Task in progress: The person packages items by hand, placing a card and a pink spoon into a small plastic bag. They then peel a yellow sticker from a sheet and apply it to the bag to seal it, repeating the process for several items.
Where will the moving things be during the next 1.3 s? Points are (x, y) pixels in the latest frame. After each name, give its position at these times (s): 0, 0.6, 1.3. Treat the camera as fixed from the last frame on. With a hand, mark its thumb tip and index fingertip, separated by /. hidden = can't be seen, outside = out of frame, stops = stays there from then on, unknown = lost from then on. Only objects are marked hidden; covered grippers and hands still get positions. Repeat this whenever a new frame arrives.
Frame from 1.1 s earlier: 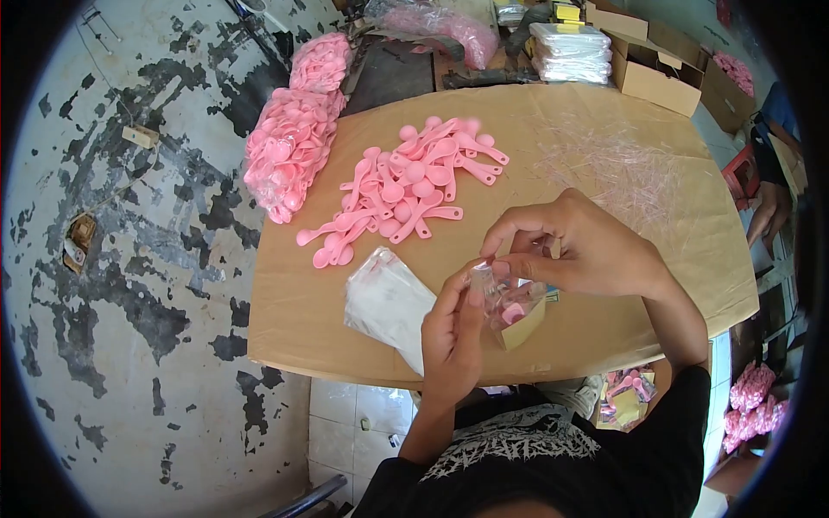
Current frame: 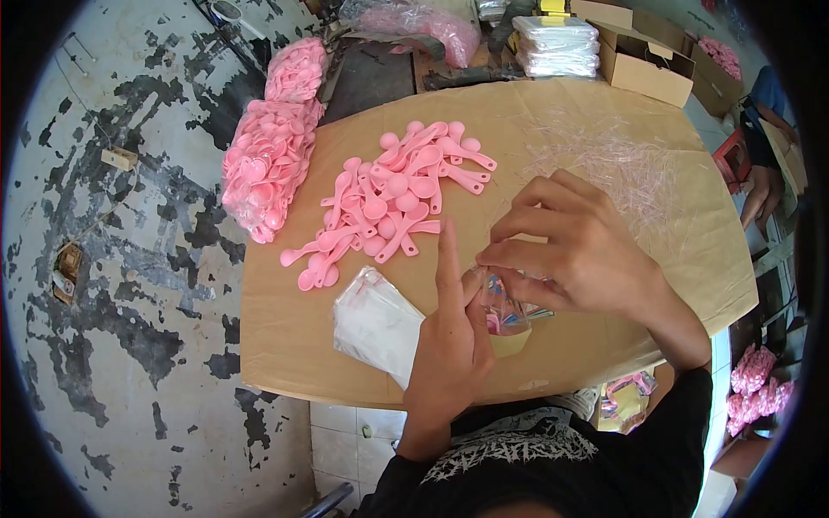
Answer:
clear plastic bag with pink and yellow items: (503, 320) (498, 320) (511, 305)
left hand: (477, 298)/(437, 225) (465, 294)/(432, 235) (473, 273)/(448, 217)
right hand: (512, 276)/(504, 258) (582, 185)/(570, 182) (605, 218)/(596, 205)

